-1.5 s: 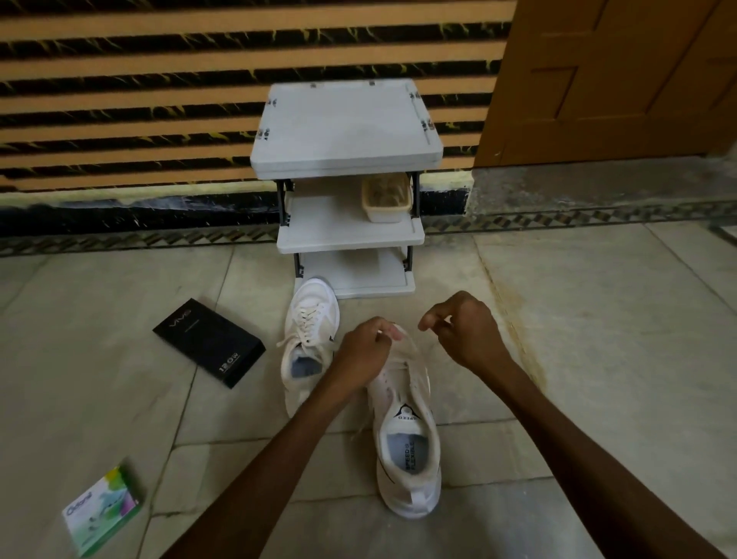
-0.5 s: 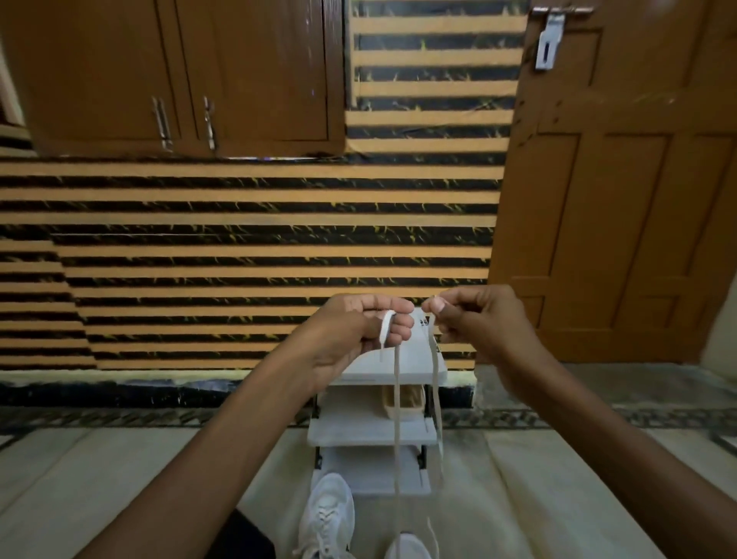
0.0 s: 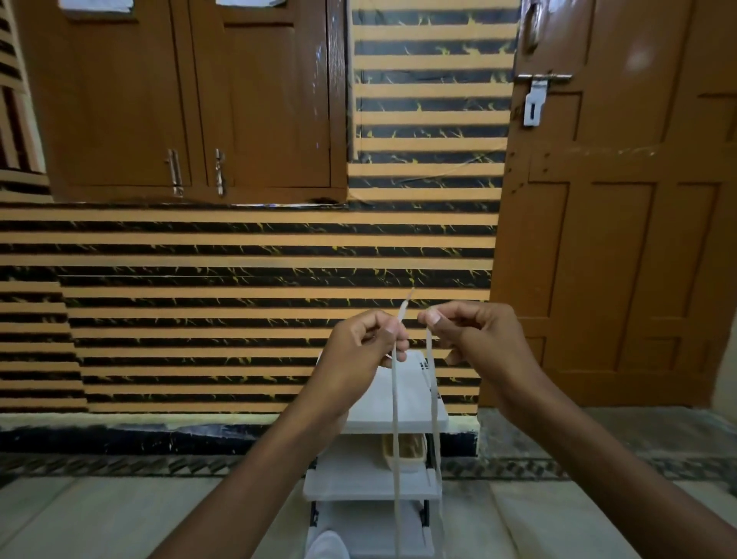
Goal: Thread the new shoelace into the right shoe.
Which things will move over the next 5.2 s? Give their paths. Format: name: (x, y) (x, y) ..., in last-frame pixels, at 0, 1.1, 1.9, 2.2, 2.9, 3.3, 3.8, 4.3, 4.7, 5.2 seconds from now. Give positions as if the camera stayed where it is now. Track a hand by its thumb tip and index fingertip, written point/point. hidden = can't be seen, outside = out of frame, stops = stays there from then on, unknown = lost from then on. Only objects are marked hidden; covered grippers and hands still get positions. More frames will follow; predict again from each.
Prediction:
white shoelace: (405, 403) (417, 363) (416, 359) (431, 386) outside outside outside outside outside outside
left hand: (397, 319)/(411, 335) (411, 281)/(424, 280) (410, 279)/(423, 279) (409, 313)/(420, 318) outside outside outside outside outside outside
right hand: (431, 311)/(421, 311) (437, 268)/(425, 268) (431, 260)/(419, 263) (436, 298)/(425, 306) outside outside outside outside outside (500, 558)/(490, 557)

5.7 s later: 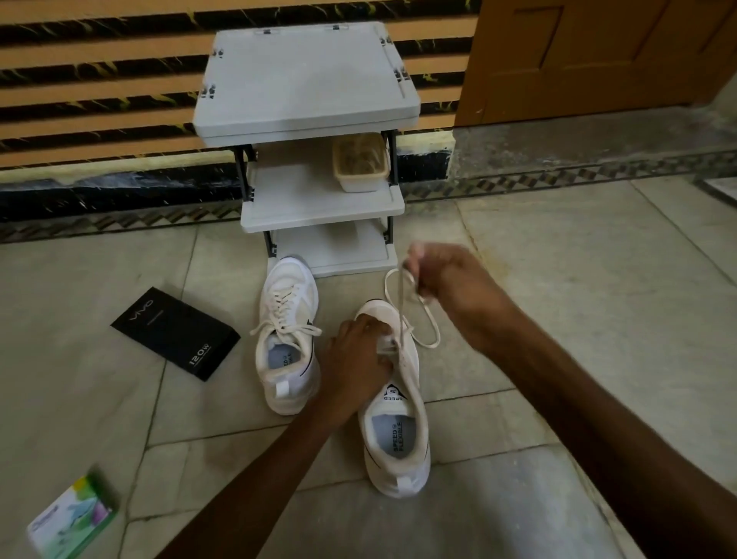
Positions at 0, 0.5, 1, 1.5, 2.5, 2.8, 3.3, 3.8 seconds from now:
white shoelace: (405, 309) (409, 275) (426, 358) (421, 347) (409, 359) (407, 350) (423, 348) (428, 347)
left hand: (386, 360)/(389, 331) (387, 354)/(387, 327) (376, 351)/(376, 337) (375, 350)/(374, 336) (378, 341)/(383, 338) (383, 363)/(364, 369) (362, 365)/(365, 357) (361, 353)/(366, 356)
right hand: (410, 250)/(400, 280) (435, 161)/(454, 148) (465, 380)/(472, 371) (434, 336)/(432, 333) (400, 341)/(399, 343) (394, 350)/(383, 351) (382, 352)/(381, 358) (376, 354)/(370, 353)

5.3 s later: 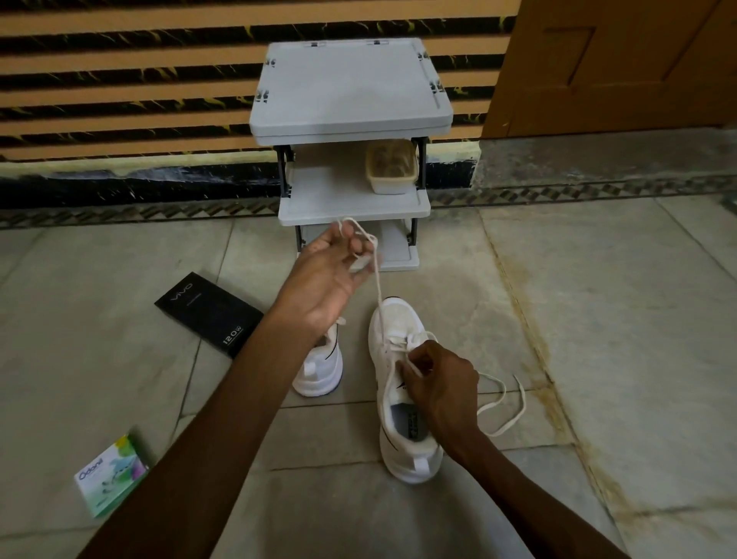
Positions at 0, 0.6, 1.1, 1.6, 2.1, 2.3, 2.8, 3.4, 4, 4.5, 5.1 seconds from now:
white shoelace: (383, 323) (394, 339) (382, 325) (417, 350) (422, 352) (420, 350) (424, 347) (424, 355) (421, 320) (448, 374) (467, 402)
left hand: (361, 238)/(354, 234) (373, 321)/(384, 327) (370, 274)/(373, 274) (412, 345)/(414, 346) (409, 347)/(412, 348) (410, 347)/(415, 351) (410, 347)/(417, 356) (409, 357)/(404, 325) (406, 364)/(398, 328) (404, 357)/(402, 340) (398, 361)/(398, 341)
right hand: (399, 360)/(408, 361) (400, 360)/(407, 361) (407, 357)/(418, 360) (427, 360)/(423, 358) (420, 350)/(419, 353) (424, 344)/(417, 364) (434, 346)/(425, 343) (418, 352)/(431, 371) (454, 203)/(449, 226) (462, 414)/(459, 419) (515, 365)/(516, 367)

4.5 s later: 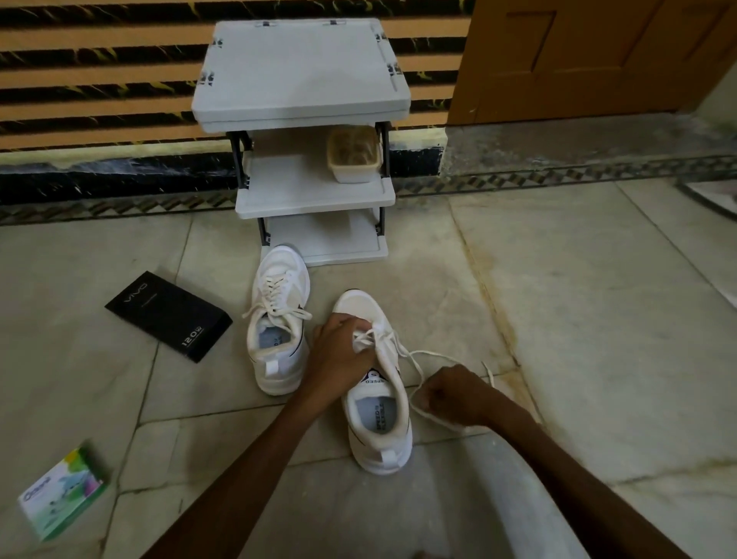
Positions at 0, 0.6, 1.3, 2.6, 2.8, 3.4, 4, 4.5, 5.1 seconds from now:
white shoelace: (417, 363) (436, 389) (433, 386) (428, 338) (430, 338) (426, 340) (423, 340) (361, 336) (350, 321)
left hand: (371, 348)/(369, 331) (366, 353)/(365, 332) (370, 359)/(395, 350) (346, 350)/(345, 365) (347, 352)/(350, 356) (340, 346)/(344, 351) (338, 342)/(344, 349) (329, 276)/(334, 275) (338, 264)/(333, 248)
right hand: (431, 401)/(429, 407) (482, 350)/(483, 352) (469, 350)/(476, 348) (363, 342)/(360, 352) (366, 351)/(361, 356) (358, 349)/(355, 341) (350, 352)/(356, 355) (356, 361)/(362, 354) (357, 361)/(365, 356)

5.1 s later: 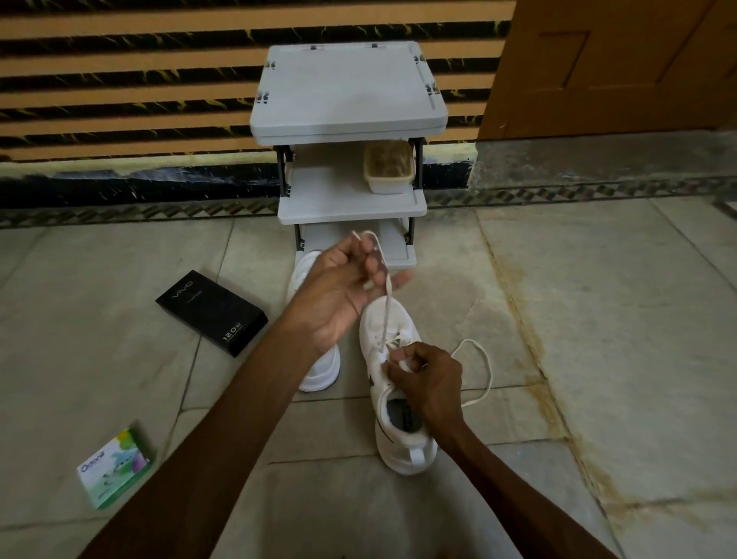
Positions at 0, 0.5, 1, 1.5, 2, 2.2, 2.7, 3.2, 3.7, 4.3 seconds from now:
white shoelace: (388, 320) (389, 329) (403, 345) (415, 350) (418, 354) (418, 353) (447, 357) (431, 358) (446, 357) (451, 399)
left hand: (378, 268)/(376, 252) (375, 251)/(385, 248) (377, 343)/(371, 301) (393, 341)/(394, 353) (402, 346)/(404, 353) (420, 359)/(416, 358) (411, 358)/(407, 356) (409, 361)/(401, 338) (400, 357)/(393, 338) (399, 354)/(395, 340)
right hand: (387, 362)/(395, 358) (387, 361)/(400, 354) (414, 355)/(416, 358) (413, 356)/(414, 357) (408, 358)/(409, 355) (420, 356)/(420, 356) (496, 271)/(491, 267) (426, 307)/(425, 317) (461, 263)/(461, 264) (482, 373)/(487, 360)

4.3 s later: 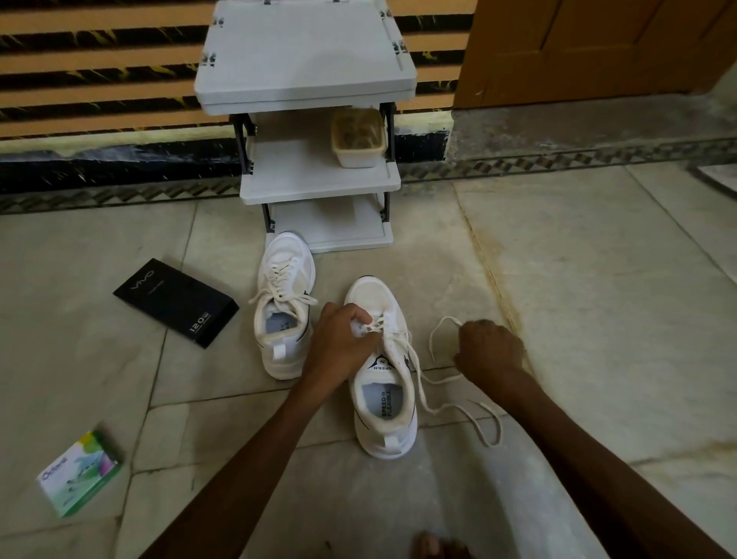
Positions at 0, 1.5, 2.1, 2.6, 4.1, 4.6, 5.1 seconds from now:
white shoelace: (432, 378) (371, 336) (357, 330) (368, 330) (390, 343) stops
left hand: (377, 337)/(372, 323) (354, 343)/(358, 339) (325, 302)/(331, 317) (346, 340)/(348, 332) (379, 333)/(378, 335) (381, 338)/(383, 343) (387, 352)/(387, 349)
right hand: (461, 351)/(466, 337) (366, 337)/(373, 342) (363, 351)/(377, 328) (372, 349)/(391, 347) (396, 355)/(396, 347) (396, 356)/(393, 343) (398, 351)/(392, 342)

